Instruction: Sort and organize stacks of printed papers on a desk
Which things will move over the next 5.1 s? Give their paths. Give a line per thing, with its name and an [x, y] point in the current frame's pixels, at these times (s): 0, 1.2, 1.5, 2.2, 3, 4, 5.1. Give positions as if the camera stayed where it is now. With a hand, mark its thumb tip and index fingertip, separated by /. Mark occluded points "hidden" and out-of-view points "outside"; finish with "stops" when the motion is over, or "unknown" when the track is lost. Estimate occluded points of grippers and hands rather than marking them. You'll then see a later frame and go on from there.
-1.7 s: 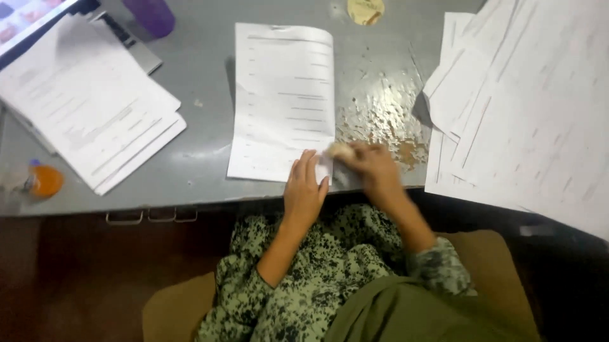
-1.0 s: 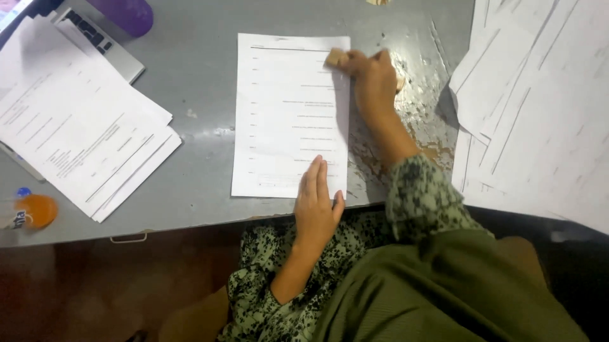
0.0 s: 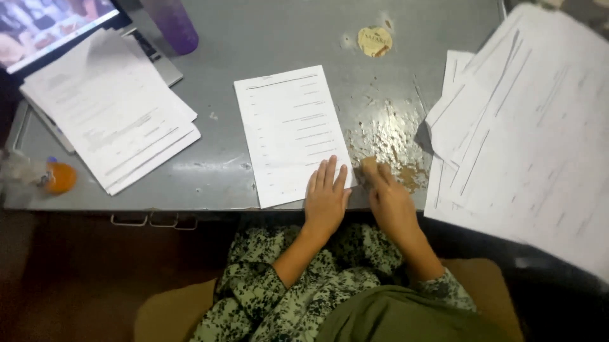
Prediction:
folded printed paper booklet: [293, 136] [291, 134] [292, 136] [296, 138] [300, 143] [298, 137] [311, 146]
wooden block: [377, 182] [346, 134] [340, 101] [376, 225] [344, 127] [348, 109] [321, 180]
left hand: [351, 189]/[346, 167] [364, 216]/[341, 169] [360, 216]/[341, 169] [358, 219]/[341, 169] [351, 210]/[350, 180] [343, 193]/[352, 177] [300, 200]/[301, 197]
right hand: [374, 193]/[364, 168] [341, 134]/[326, 117] [335, 92]/[324, 82] [379, 232]/[347, 213] [343, 125]/[330, 107] [344, 108]/[333, 93] [322, 187]/[313, 162]

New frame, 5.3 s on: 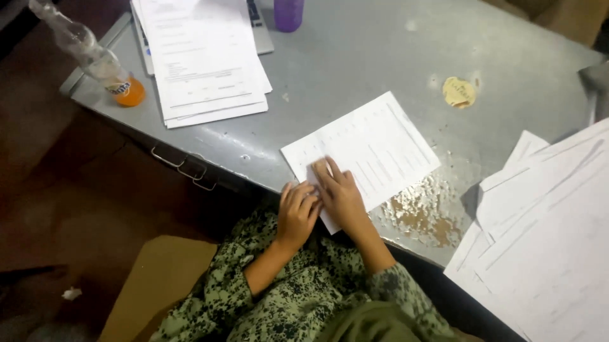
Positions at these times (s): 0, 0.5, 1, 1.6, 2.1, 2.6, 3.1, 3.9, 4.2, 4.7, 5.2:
folded printed paper booklet: [361, 160] [363, 157] [358, 158] [333, 181] [298, 175] [318, 182] [355, 170] [354, 171] [354, 170] [357, 177] [357, 175]
wooden block: [328, 182] [383, 119] [429, 136] [467, 157] stops
left hand: [321, 202]/[318, 199] [323, 200]/[321, 201] [322, 200]/[321, 201] [290, 198]/[275, 181] [223, 185]/[236, 183] [269, 170]/[260, 163] [318, 241]/[325, 215] [325, 217]/[317, 218] [323, 219]/[315, 218] [332, 248]/[339, 223] [333, 244]/[330, 230]
right hand: [319, 185]/[313, 163] [372, 116]/[372, 97] [421, 133]/[427, 118] [426, 167]/[432, 153] [379, 246]/[376, 235] [362, 252]/[357, 267] [357, 270]/[349, 271] [376, 241]/[347, 251] [370, 245]/[358, 252] [371, 238]/[372, 229] [405, 246]/[378, 237]

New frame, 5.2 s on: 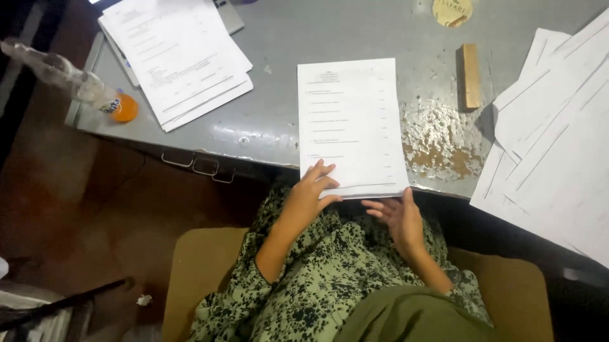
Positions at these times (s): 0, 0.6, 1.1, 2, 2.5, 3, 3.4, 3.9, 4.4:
folded printed paper booklet: [350, 128] [353, 130] [355, 127] [217, 70] [145, 48] [161, 46] hidden hidden hidden
stack of folded printed papers: [176, 57] [176, 57] [176, 57] [176, 57] [176, 57] [182, 54] [193, 54] [201, 58] [213, 64]
left hand: [341, 201]/[336, 188] [324, 182]/[317, 194] [341, 189]/[331, 189] [157, 128]/[137, 119] [151, 113]/[133, 112] [181, 100]/[181, 103] [198, 94]/[192, 89] [183, 104]/[178, 106] [228, 99]/[213, 92]
right hand: [414, 186]/[388, 185] [388, 193]/[380, 194] [389, 189]/[378, 188] [258, 114]/[271, 105] [208, 91]/[200, 61] [201, 114]/[205, 88] [269, 118]/[251, 123] [237, 121]/[237, 103] [268, 100]/[253, 108]

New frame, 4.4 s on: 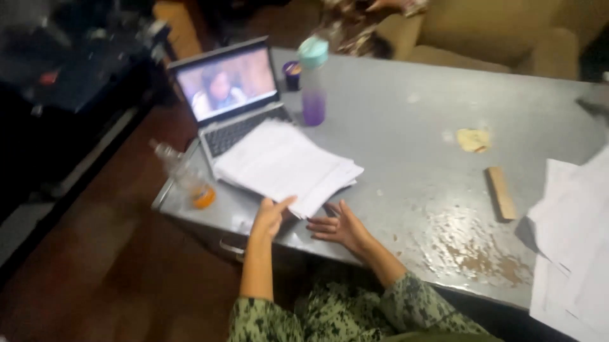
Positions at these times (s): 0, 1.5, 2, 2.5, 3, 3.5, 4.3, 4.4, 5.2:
wooden block: [501, 194] [501, 194] [501, 194] [501, 194] [494, 192] [373, 238] [454, 193] [448, 197] [391, 174]
stack of folded printed papers: [287, 166] [438, 238] [445, 244] [396, 210] [389, 221] [385, 221] [389, 219] stops
left hand: [302, 195]/[285, 188] [387, 259]/[356, 226] [385, 243]/[370, 246] [352, 258]/[334, 268] [371, 273]/[364, 268] [366, 281]/[371, 285] [378, 268]/[381, 292] [374, 270]/[377, 292] [371, 264]/[374, 287]
right hand: [341, 200]/[321, 204] [522, 263]/[549, 217] [501, 247]/[509, 236] [468, 229]/[470, 218] [492, 188]/[483, 180] [364, 245]/[354, 222] [443, 186]/[440, 170] [440, 189]/[435, 174] [384, 174]/[378, 159]

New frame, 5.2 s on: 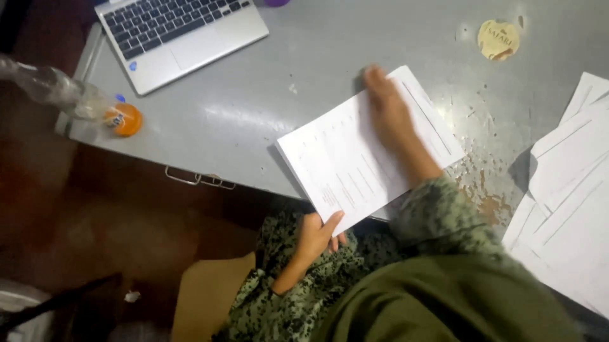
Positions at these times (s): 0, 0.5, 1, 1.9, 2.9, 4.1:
wooden block: [381, 97] [339, 164] [270, 141] [443, 146] [487, 146] [487, 146]
stack of folded printed papers: [369, 150] [356, 152] [347, 147] [361, 141] [338, 216] [187, 42]
left hand: [342, 212]/[344, 235] [311, 201]/[315, 215] [308, 204]/[312, 219] [303, 200]/[304, 217] [244, 202]/[251, 198] [147, 144]/[157, 137]
right hand: [371, 96]/[365, 72] [323, 172]/[308, 151] [261, 153]/[245, 139] [440, 147]/[445, 121] [385, 238]/[379, 226] [237, 144]/[234, 124]

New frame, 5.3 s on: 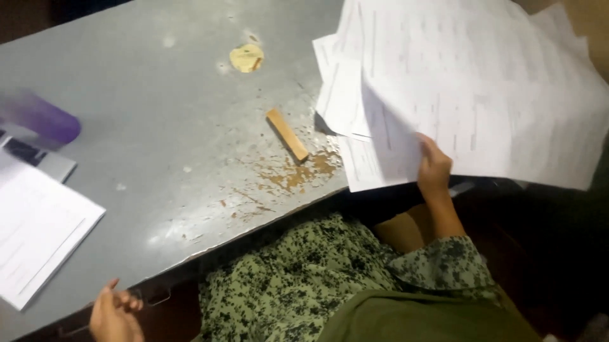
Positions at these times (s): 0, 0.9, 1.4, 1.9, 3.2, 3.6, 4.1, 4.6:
large printed paper sheet: [481, 95] [223, 206] [175, 215] hidden [192, 199] [197, 191] [189, 195] [218, 181]
left hand: [110, 288]/[118, 279] [156, 311]/[147, 299] outside unknown
right hand: [419, 148]/[415, 134] [248, 337]/[223, 341] [345, 162]/[340, 131] [306, 188]/[294, 177] [311, 99]/[333, 77] [293, 70]/[293, 68] [297, 183]/[291, 191] [311, 194]/[303, 195]

